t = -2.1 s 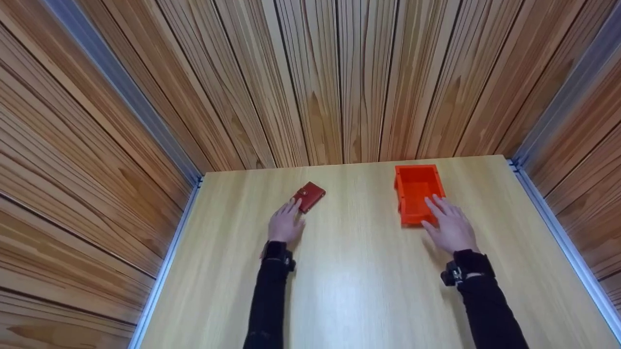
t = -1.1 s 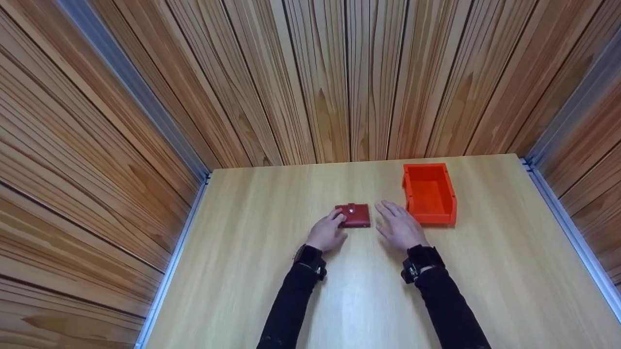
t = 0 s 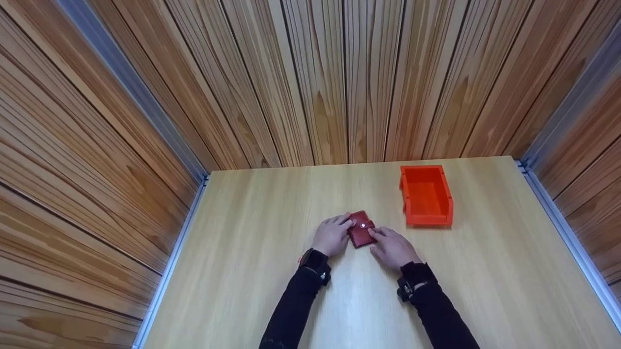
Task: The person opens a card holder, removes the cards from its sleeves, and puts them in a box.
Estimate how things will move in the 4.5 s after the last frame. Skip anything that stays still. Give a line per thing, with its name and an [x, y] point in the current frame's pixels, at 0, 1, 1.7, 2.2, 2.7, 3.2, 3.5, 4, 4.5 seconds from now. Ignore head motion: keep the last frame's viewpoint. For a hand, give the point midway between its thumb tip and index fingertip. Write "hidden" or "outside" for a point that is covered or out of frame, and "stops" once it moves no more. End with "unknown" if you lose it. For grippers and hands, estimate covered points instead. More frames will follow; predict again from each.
left hand: [356, 229] [355, 225] [353, 225] [360, 222] [363, 220] stops

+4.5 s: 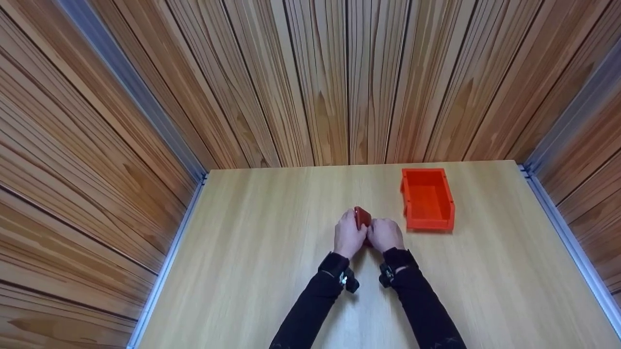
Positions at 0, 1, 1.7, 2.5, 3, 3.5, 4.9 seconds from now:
red leather card holder: [363, 221] [365, 221] [363, 228] [359, 232] [359, 232] [358, 229] [345, 233]
left hand: [364, 220] [364, 221] [361, 221] [352, 226] [359, 227] [370, 232] [327, 227]
right hand: [377, 231] [380, 230] [391, 233] [393, 236] stops

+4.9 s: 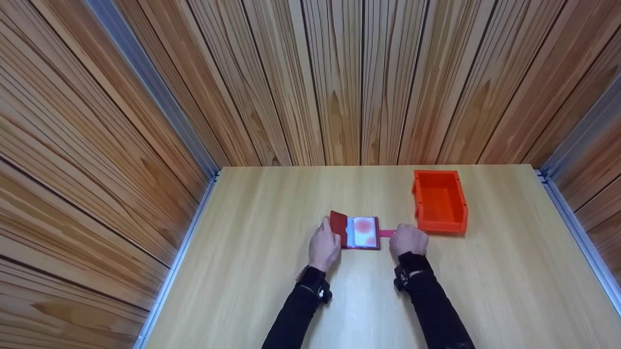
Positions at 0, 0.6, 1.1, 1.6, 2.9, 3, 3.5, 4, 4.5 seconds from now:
left hand: [337, 226] [337, 232] [336, 232] [338, 232] [336, 232] [336, 232] [357, 234] stops
right hand: [405, 239] [404, 238] [405, 236] [369, 232] stops

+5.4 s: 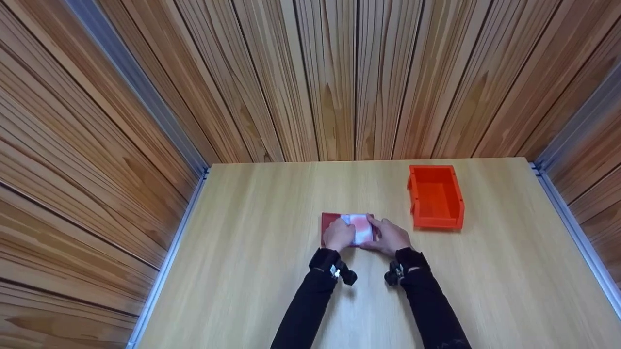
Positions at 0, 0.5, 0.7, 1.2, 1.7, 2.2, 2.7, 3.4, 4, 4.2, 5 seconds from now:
white card with red circles: [360, 228] [360, 228] [360, 228] [350, 227] [338, 228] [338, 229] [342, 220] [356, 210] [361, 210] [360, 209] [377, 202]
left hand: [355, 230] [354, 230] [356, 231] [347, 228] [334, 230] [334, 230] [338, 223] [352, 212] [357, 214] [357, 214] [342, 227]
right hand: [368, 231] [368, 231] [368, 232] [369, 232] [368, 232] [369, 232] [372, 225] [375, 216] [373, 217] [374, 217] [390, 209]

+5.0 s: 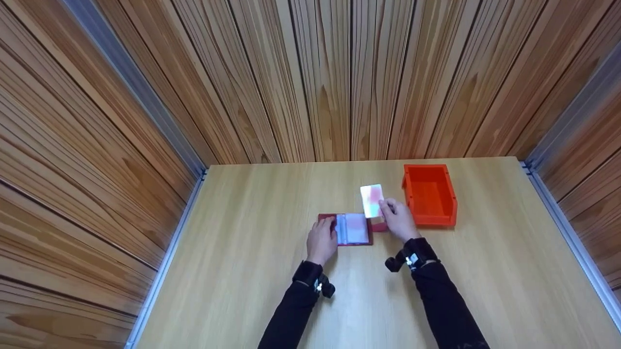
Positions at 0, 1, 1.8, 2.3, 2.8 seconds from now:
white card with red circles: [373, 201] [425, 181] [432, 190] [427, 199] [426, 204]
right hand: [385, 207] [434, 194] [437, 202] stops

